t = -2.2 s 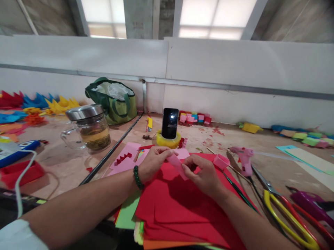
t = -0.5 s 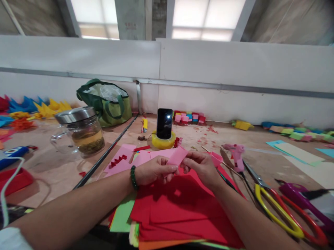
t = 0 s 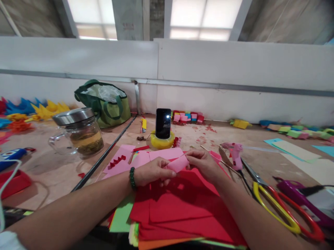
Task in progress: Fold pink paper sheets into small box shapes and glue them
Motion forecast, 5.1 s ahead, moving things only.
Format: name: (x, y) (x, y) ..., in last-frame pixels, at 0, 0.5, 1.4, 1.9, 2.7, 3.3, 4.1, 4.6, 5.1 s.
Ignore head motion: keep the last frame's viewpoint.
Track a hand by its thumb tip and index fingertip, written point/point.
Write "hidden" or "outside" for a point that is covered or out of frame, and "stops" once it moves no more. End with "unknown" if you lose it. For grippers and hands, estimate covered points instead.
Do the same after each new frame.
creased pink origami paper: (178, 164) (177, 165) (172, 172) (174, 172) (171, 174) (171, 173) (168, 173) (171, 173) (172, 172)
left hand: (180, 175)/(175, 180) (177, 171)/(171, 179) (170, 177)/(166, 167) (169, 178)/(169, 180) (168, 177)/(166, 181) (167, 178)/(165, 182) (161, 186)/(168, 180) (160, 187)/(170, 182) (160, 187)/(169, 183)
right hand: (184, 158)/(183, 160) (183, 160)/(189, 168) (178, 170)/(178, 167) (180, 171)/(180, 167) (175, 170)/(181, 172) (177, 168)/(183, 172) (173, 172)/(179, 175) (179, 169)/(186, 174) (178, 167)/(185, 171)

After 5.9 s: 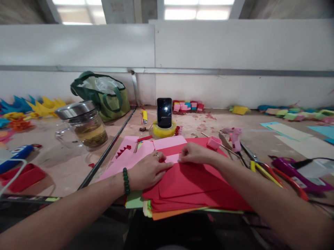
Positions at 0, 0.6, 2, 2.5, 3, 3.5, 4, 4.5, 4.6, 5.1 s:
creased pink origami paper: (173, 158) (180, 155) (180, 156) (177, 158) (178, 155) (173, 147) (175, 158) stops
left hand: (166, 170)/(175, 166) (179, 159)/(172, 156) (174, 162)/(171, 162) (165, 165)/(165, 168) (173, 162)/(169, 156) (159, 152)/(169, 139) (167, 151)/(170, 137) (170, 165)/(172, 166) (170, 167)/(173, 166) (168, 166)/(172, 169)
right hand: (181, 159)/(186, 160) (182, 157)/(180, 154) (180, 142)/(187, 151) (174, 149)/(181, 149) (187, 156)/(187, 153) (185, 152)/(183, 144) (181, 152)/(188, 157) (180, 155)/(185, 151) (178, 156)/(185, 149) (178, 159)/(183, 148)

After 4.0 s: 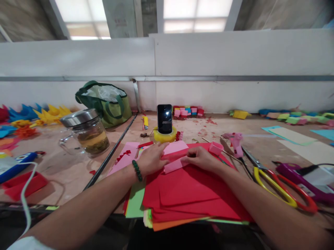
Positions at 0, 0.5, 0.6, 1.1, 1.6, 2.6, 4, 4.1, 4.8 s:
creased pink origami paper: (175, 165) (178, 162) (178, 162) (177, 163) (177, 165) (175, 165) (173, 141) (173, 141) (175, 136)
left hand: (168, 158)/(170, 143) (170, 172)/(172, 173) (171, 174)/(174, 173) (169, 173)/(172, 177) (166, 176)/(167, 182) (170, 162)/(163, 160) (173, 142)/(164, 131) (170, 141)/(159, 128) (157, 131)/(155, 135)
right hand: (181, 159)/(188, 163) (180, 162)/(185, 157) (178, 163)/(186, 156) (178, 165)/(183, 155) (186, 163)/(186, 152) (188, 163)/(184, 148) (175, 141)/(176, 133) (176, 141)/(177, 132) (184, 139)/(185, 132)

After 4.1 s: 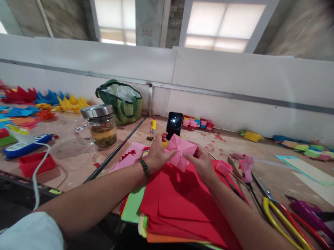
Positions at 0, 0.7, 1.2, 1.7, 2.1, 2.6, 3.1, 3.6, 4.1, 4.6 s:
creased pink origami paper: (180, 151) (183, 146) (179, 149) (180, 148) (178, 146) (178, 171) (177, 160) (178, 170) (175, 172) (175, 176)
left hand: (177, 150)/(168, 135) (165, 137)/(162, 141) (178, 146)/(177, 145) (178, 148)/(177, 149) (175, 145)/(174, 145) (174, 168)/(175, 164) (178, 160)/(175, 161) (174, 167)/(167, 167) (173, 165)/(168, 168) (171, 170)/(171, 167)
right hand: (184, 151)/(185, 142) (192, 151)/(193, 144) (191, 150)/(197, 142) (194, 151)/(191, 149) (191, 150)/(193, 153) (191, 158)/(186, 145) (187, 156)/(188, 150) (187, 167)/(186, 167) (187, 164)/(187, 166) (183, 169)/(180, 159)

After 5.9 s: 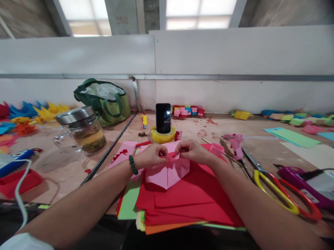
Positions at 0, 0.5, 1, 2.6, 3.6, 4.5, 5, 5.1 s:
creased pink origami paper: (168, 172) (164, 172) (164, 169) (167, 159) (170, 165) (167, 162) stops
right hand: (182, 156)/(176, 156) (172, 156)/(167, 143) (172, 158)/(168, 152) (176, 149)/(175, 148) (171, 154)/(168, 145) (172, 153)/(170, 148) (173, 151)/(173, 150) (173, 150)/(173, 149)

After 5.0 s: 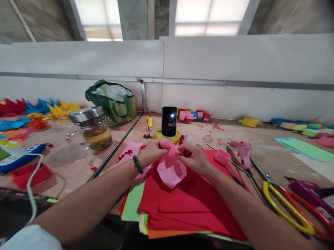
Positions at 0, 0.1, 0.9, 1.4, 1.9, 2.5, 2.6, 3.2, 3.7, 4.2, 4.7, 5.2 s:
creased pink origami paper: (171, 166) (171, 167) (173, 147) (176, 150) (178, 151) (175, 170) (175, 171) (172, 166) (175, 172) (176, 158) (172, 149) (176, 157)
left hand: (167, 152)/(169, 152) (167, 153)/(168, 152) (168, 146)/(170, 145) (169, 150)/(174, 147) (175, 151)/(178, 151) (172, 155)/(175, 159) (174, 157)/(175, 161) (172, 150)/(170, 154) (173, 157)/(176, 158) (174, 145)/(174, 146) (176, 149)/(178, 147) (175, 147)/(176, 147)
right hand: (178, 155)/(178, 155) (179, 154)/(178, 153) (188, 148)/(187, 147) (191, 150)/(192, 150) (183, 152)/(177, 149) (177, 155)/(177, 152) (175, 156)/(176, 153) (177, 152)/(174, 152) (178, 156)/(176, 148) (187, 144)/(186, 145) (183, 152)/(183, 153) (181, 147)/(180, 144)

